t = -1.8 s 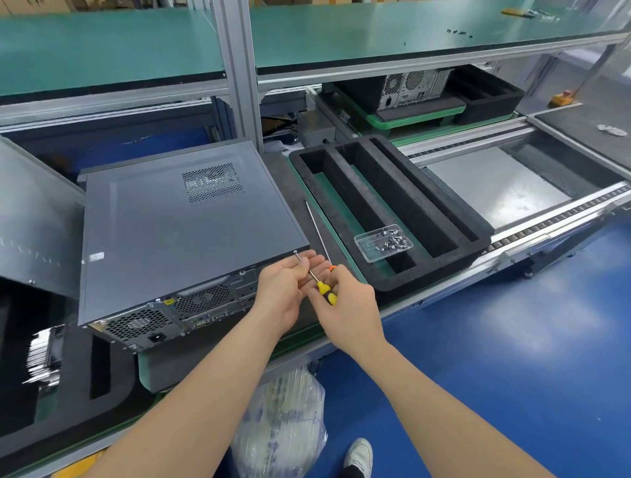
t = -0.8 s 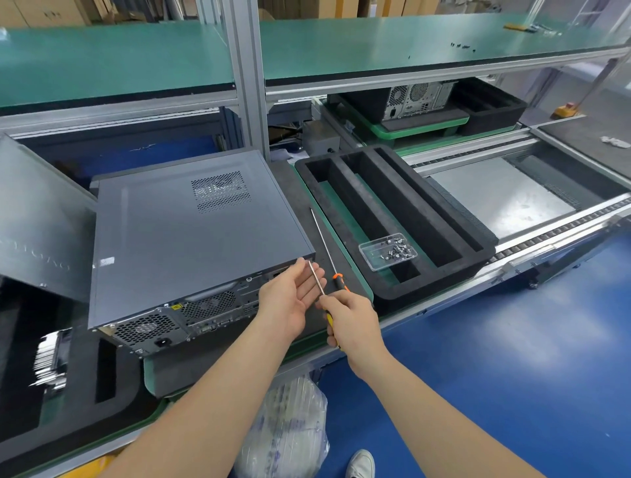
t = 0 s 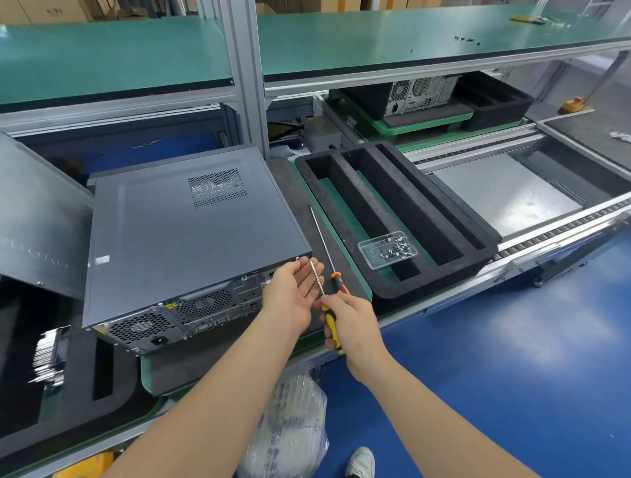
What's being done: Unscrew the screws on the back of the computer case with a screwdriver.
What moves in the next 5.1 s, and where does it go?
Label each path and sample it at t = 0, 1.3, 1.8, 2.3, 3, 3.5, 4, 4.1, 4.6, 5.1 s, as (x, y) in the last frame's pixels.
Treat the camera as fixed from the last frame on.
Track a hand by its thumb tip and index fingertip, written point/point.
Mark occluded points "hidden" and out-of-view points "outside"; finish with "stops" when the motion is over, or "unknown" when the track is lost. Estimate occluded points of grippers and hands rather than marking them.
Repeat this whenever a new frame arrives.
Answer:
left hand: (300, 267)/(310, 262) (306, 276)/(309, 269) (305, 275)/(316, 272) (303, 275)/(318, 272) (300, 274)/(313, 269) (299, 263)/(307, 265) stops
right hand: (324, 301)/(312, 309) (316, 286)/(303, 314) (313, 290)/(305, 318) (312, 294)/(305, 317) (312, 295)/(305, 314) (305, 298)/(314, 304) (309, 298)/(316, 305) (310, 297)/(316, 305) (308, 294)/(309, 306) (298, 309)/(317, 312)

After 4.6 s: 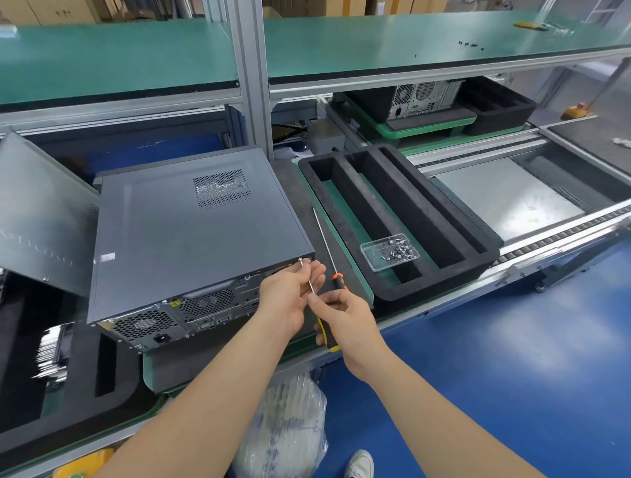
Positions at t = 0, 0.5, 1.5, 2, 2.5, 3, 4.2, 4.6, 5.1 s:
yellow and black screwdriver: (318, 310) (318, 307) (324, 300) (217, 343) (171, 364) (182, 356) (168, 359) (180, 354) (159, 361)
left hand: (310, 270)/(313, 266) (302, 267)/(309, 265) (283, 287)/(291, 281) (199, 305)/(209, 299) (160, 323)/(172, 308) (171, 316)/(183, 303) (176, 320)/(185, 311) (180, 317)/(188, 308) (173, 317)/(187, 306)
right hand: (311, 294)/(311, 306) (300, 309)/(319, 312) (307, 306)/(315, 319) (218, 335)/(217, 360) (174, 359)/(167, 386) (181, 352)/(177, 367) (153, 371)/(154, 383) (165, 362)/(181, 367) (135, 356)/(156, 369)

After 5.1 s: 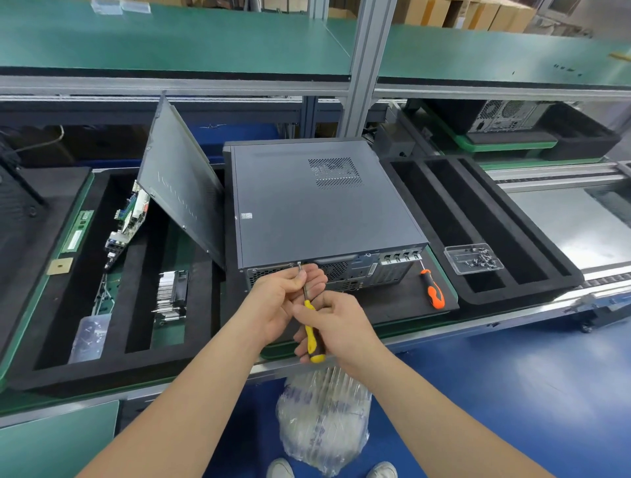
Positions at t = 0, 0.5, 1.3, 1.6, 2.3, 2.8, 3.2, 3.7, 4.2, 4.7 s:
yellow and black screwdriver: (309, 310) (315, 309) (317, 309) (316, 312) (314, 311) (314, 310) (317, 310) (321, 315) (345, 322) (463, 287)
small silver screw: (299, 263) (299, 263) (300, 264) (300, 264) (300, 265) (300, 265) (299, 266) (299, 270) (291, 311) hidden
left hand: (306, 278)/(316, 271) (310, 278)/(316, 271) (310, 275)/(315, 269) (309, 279)/(316, 270) (307, 276)/(313, 270) (307, 274)/(316, 267) (301, 269)/(312, 267) (304, 270)/(315, 272) (299, 290)/(317, 290) (417, 307)/(435, 292)
right hand: (292, 302)/(303, 317) (292, 304)/(309, 316) (313, 312)/(315, 297) (306, 301)/(297, 323) (288, 330)/(310, 317) (310, 307)/(294, 321) (302, 316)/(315, 318) (307, 321)/(319, 322) (326, 326)/(341, 335) (441, 288)/(456, 305)

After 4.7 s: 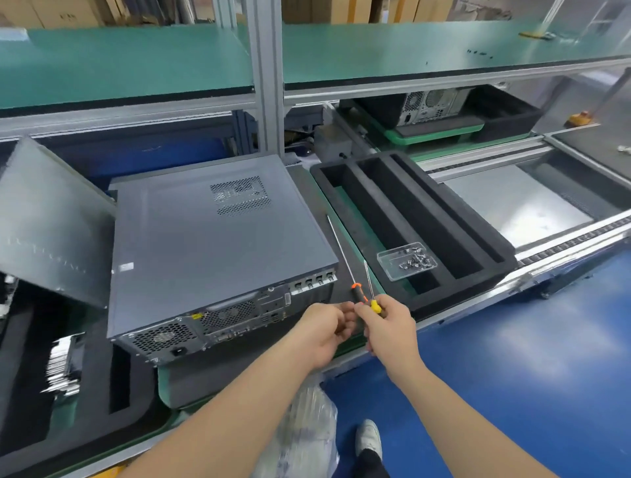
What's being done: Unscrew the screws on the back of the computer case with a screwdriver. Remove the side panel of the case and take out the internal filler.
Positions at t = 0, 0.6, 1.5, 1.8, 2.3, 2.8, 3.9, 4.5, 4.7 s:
yellow and black screwdriver: (377, 306) (427, 249) (364, 270) (342, 286) (339, 299) stops
dark gray vented side panel: (215, 237) (215, 237) (215, 237) (215, 237) (215, 237) (219, 227) (223, 233) (282, 156) (330, 135)
left hand: (337, 333)/(354, 313) (395, 241)/(402, 248) (367, 247)/(344, 244) (327, 303)/(325, 302) (282, 309)/(295, 310) (227, 254)/(240, 234) (229, 259)/(239, 238) (279, 157)/(277, 145) (330, 135)/(327, 131)
right hand: (359, 308)/(376, 325) (419, 251)/(415, 257) (357, 255)/(353, 265) (339, 281)/(346, 273) (338, 289)/(341, 295) (221, 288)/(222, 309) (231, 283)/(225, 311) (281, 191)/(287, 187) (336, 154)/(339, 151)

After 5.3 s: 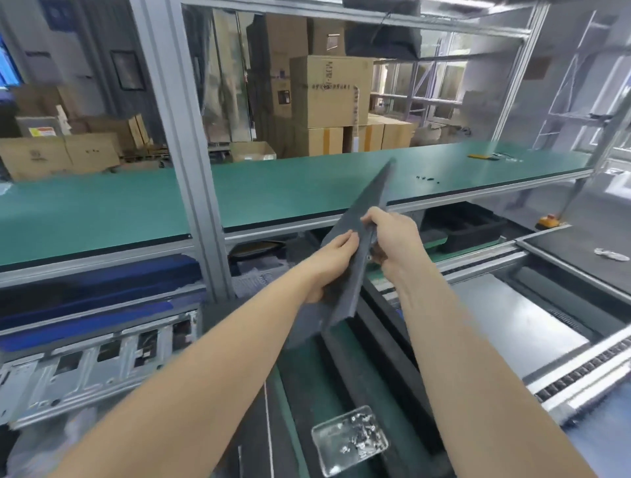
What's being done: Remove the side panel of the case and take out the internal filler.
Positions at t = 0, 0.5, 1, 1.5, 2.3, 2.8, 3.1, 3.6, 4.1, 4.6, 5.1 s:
dark gray vented side panel: (350, 256) (389, 261) (395, 275) (382, 289) (371, 289) stops
white filler sheet: (44, 448) (44, 448) (44, 448) (44, 448) (44, 448) outside (26, 477) outside outside outside outside
left hand: (359, 230)/(358, 233) (386, 221)/(371, 225) (392, 242)/(376, 240) (374, 261)/(366, 255) (141, 367)/(153, 374) outside/(59, 468) (24, 406)/(6, 425) outside outside outside outside
right hand: (363, 223)/(374, 225) (369, 213)/(379, 217) (380, 234)/(394, 238) (358, 251)/(369, 255) (149, 357)/(157, 354) outside/(162, 430) (122, 401)/(109, 424) (93, 289)/(106, 282) (70, 424)/(89, 399) (62, 411)/(99, 375) outside/(70, 405)

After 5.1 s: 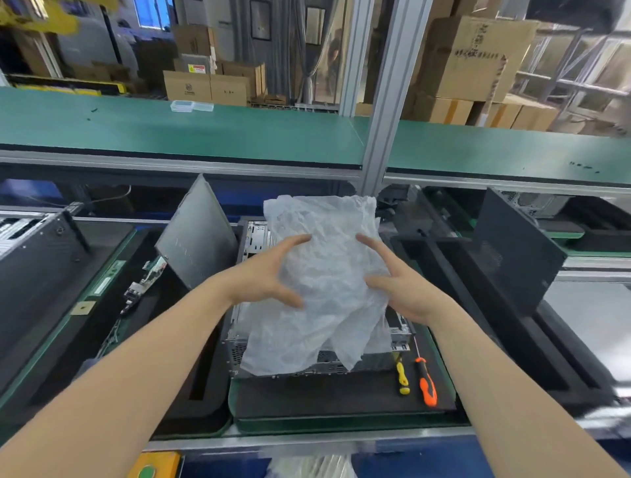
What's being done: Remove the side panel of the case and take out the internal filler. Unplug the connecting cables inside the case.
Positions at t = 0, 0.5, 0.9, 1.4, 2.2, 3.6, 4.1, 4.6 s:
white filler sheet: (320, 281) (332, 285) (319, 327) outside hidden hidden hidden hidden
left hand: (306, 304)/(313, 238) (309, 273)/(302, 253) (306, 323)/(286, 278) outside unknown
right hand: (359, 281)/(354, 240) (379, 282)/(375, 249) (371, 283)/(361, 266) outside unknown

